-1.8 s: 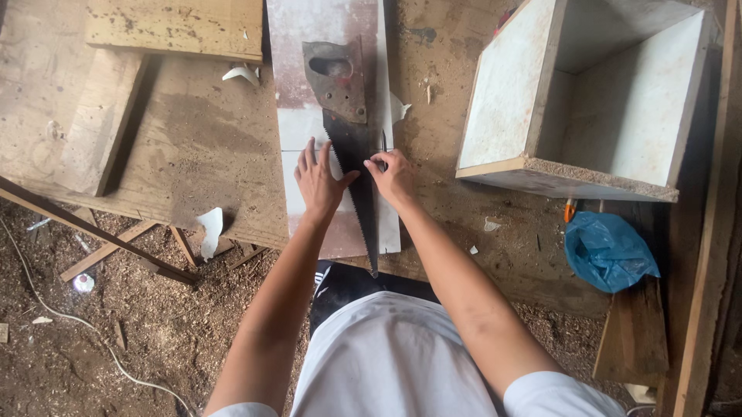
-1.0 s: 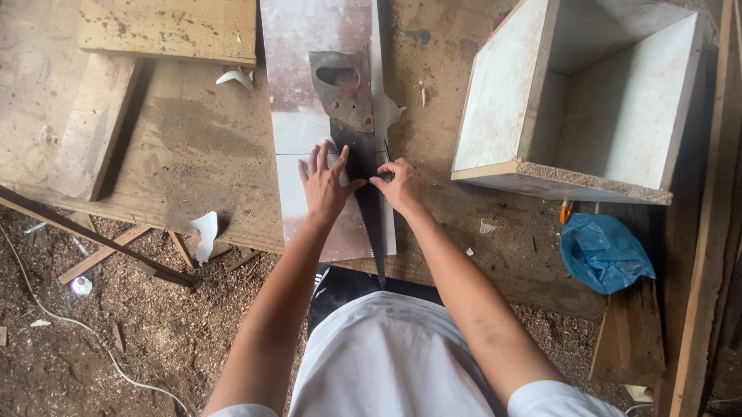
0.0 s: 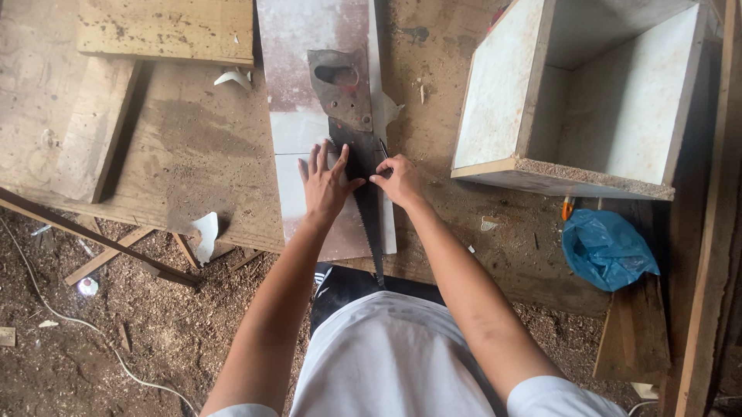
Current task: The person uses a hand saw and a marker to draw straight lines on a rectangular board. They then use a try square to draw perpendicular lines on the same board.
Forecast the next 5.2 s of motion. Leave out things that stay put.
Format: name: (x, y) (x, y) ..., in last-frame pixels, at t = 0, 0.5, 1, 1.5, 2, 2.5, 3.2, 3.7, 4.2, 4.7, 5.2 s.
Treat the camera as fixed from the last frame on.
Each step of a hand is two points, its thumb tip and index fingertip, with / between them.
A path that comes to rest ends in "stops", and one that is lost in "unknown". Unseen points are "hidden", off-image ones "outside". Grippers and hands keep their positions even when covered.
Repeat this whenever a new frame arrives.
black marker with white end: (386, 158) (396, 160) (398, 160) (395, 157) hidden hidden (376, 122) (376, 119) (393, 177) (390, 206) (394, 205)
left hand: (363, 184)/(346, 146) (365, 185)/(356, 150) (365, 185)/(368, 155) (368, 194)/(368, 156) (366, 192)/(366, 156) (367, 191)/(365, 154) (366, 190)/(366, 153) (365, 190)/(365, 153) (366, 188)/(367, 156) (369, 202)/(366, 182) (374, 216)/(367, 181)
right hand: (373, 180)/(380, 173) (374, 180)/(389, 165) (372, 181)/(391, 169) (375, 160)/(386, 149) (354, 102)/(375, 101) (359, 100)/(375, 102) (363, 101)/(374, 100) (365, 106)/(375, 101) (374, 193)/(384, 176) (384, 235)/(385, 218) (384, 234)/(386, 211)

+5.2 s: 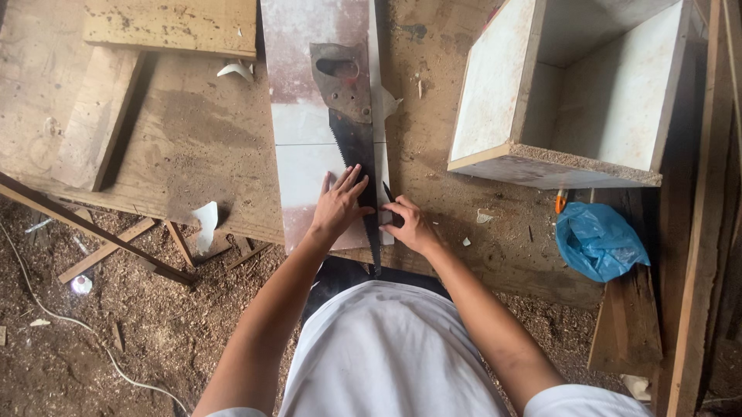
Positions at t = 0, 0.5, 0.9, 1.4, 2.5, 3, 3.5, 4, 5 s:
black marker with white end: (392, 200) (391, 202) (396, 209) (416, 222) (396, 224) (393, 195) (388, 166) (383, 156) (378, 136)
right hand: (382, 229)/(384, 207) (378, 239)/(383, 207) (404, 220)/(389, 202) (399, 210)/(396, 210) (387, 231)/(388, 229) (383, 201)/(386, 197) (378, 172)/(381, 170) (374, 163)/(377, 161) (372, 138)/(376, 137)

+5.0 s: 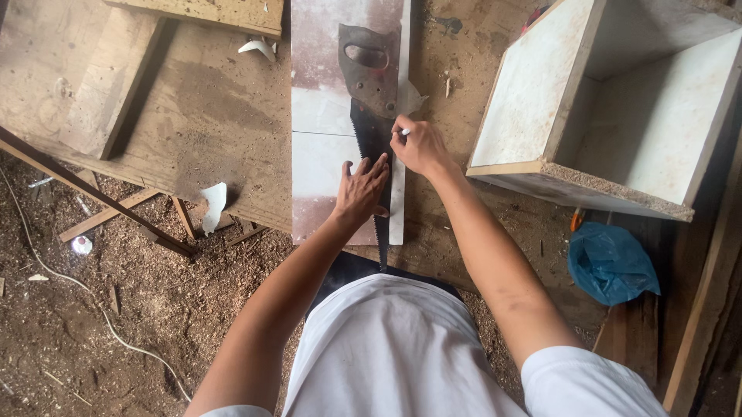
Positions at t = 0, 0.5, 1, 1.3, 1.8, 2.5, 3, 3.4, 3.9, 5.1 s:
hand saw: (373, 120) (371, 129) (369, 124) (358, 120) (358, 116) (343, 126) stops
black marker with white end: (402, 132) (401, 184) (388, 185) (398, 166) (436, 199) (471, 210) (533, 225) (541, 234) (561, 215) (589, 148)
open white wooden box: (605, 107) (605, 107) (605, 107) (605, 107) (605, 107) (605, 107) (605, 107) (605, 107) (597, 82) (570, 26)
left hand: (385, 219)/(386, 165) (377, 195)/(363, 159) (364, 198)/(336, 155) (360, 187)/(329, 151) (379, 198)/(352, 158) (414, 204)/(410, 166) (503, 249)/(516, 228) (521, 230)/(528, 216) (541, 184)/(545, 180) (588, 151)/(562, 136)
right hand: (396, 133)/(400, 133) (394, 176)/(396, 157) (380, 181)/(384, 157) (396, 160)/(395, 137) (433, 193)/(423, 186) (468, 202)/(467, 186) (526, 223)/(558, 204) (544, 230)/(545, 208) (561, 211)/(568, 189) (595, 152)/(595, 154)

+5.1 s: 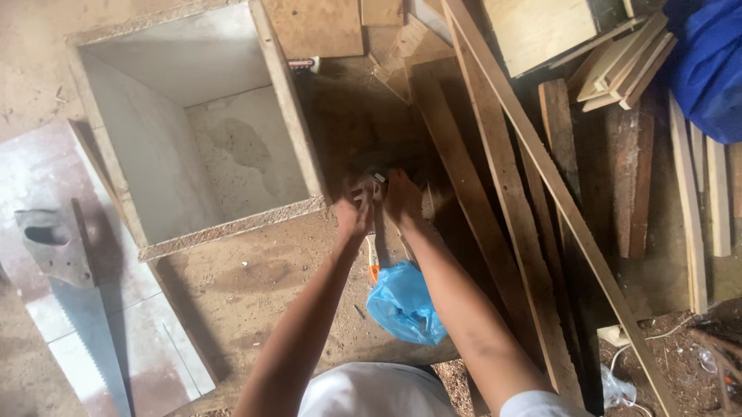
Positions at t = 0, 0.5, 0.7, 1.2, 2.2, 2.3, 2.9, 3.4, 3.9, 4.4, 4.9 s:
black marker with white end: (379, 178) (380, 198) (382, 206) (367, 249) (269, 333) (247, 342) (239, 331) (237, 316) (231, 301) (261, 288) (265, 285)
triangular metal try square: (392, 176) (389, 189) (390, 194) (381, 227) (233, 346) (214, 356) (161, 359) (159, 359) (196, 326) (218, 321) (222, 319)
open white wooden box: (203, 133) (209, 135) (288, 150) stops
left hand: (369, 187)/(351, 179) (366, 199)/(346, 182) (372, 215)/(343, 197) (359, 234)/(364, 230) (206, 340)/(197, 340) (179, 355)/(175, 345) (124, 345)/(125, 330) (125, 343)/(122, 332) (194, 369)/(179, 343) (218, 385)/(207, 366) (212, 384)/(208, 365)
right hand: (384, 181)/(390, 180) (387, 203)/(393, 199) (391, 209)/(394, 198) (382, 241)/(374, 233) (252, 339)/(273, 343) (230, 348)/(248, 350) (225, 336)/(229, 336) (224, 320)/(228, 321) (215, 319)/(218, 313) (247, 300)/(255, 292) (255, 293)/(262, 287)

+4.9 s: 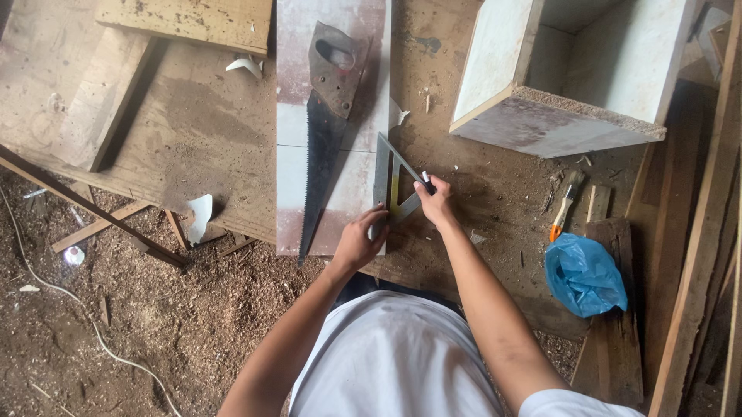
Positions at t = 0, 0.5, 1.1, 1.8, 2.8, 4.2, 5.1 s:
black marker with white end: (427, 181) (401, 176) (412, 184) (405, 181) (392, 176) (397, 192) (395, 191)
triangular metal try square: (394, 186) (379, 186) (357, 179) (353, 185) (353, 183) (369, 173) (372, 171)
left hand: (383, 228)/(386, 212) (391, 221)/(363, 175) (358, 200)/(356, 185) (358, 195)/(348, 197) (358, 193)/(346, 197) (375, 191)/(368, 191) (377, 190)/(372, 189)
right hand: (417, 183)/(420, 182) (389, 186)/(387, 174) (411, 176)/(399, 178) (398, 177)/(394, 169) (386, 172)/(387, 158) (391, 187)/(395, 167) (390, 187)/(391, 169)

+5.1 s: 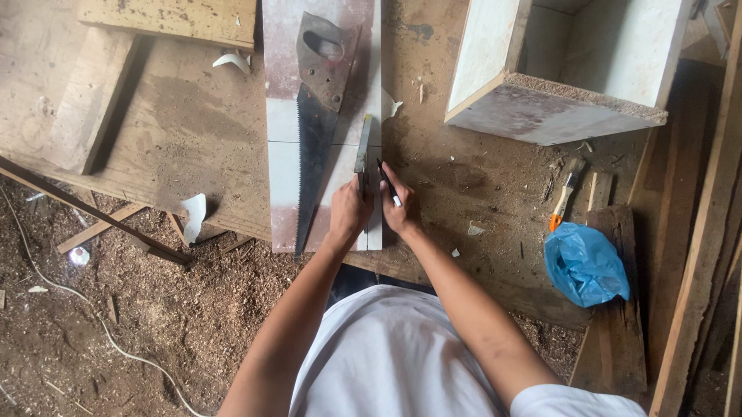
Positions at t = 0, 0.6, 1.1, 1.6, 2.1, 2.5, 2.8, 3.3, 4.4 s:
black marker with white end: (390, 185) (387, 183) (385, 172) stops

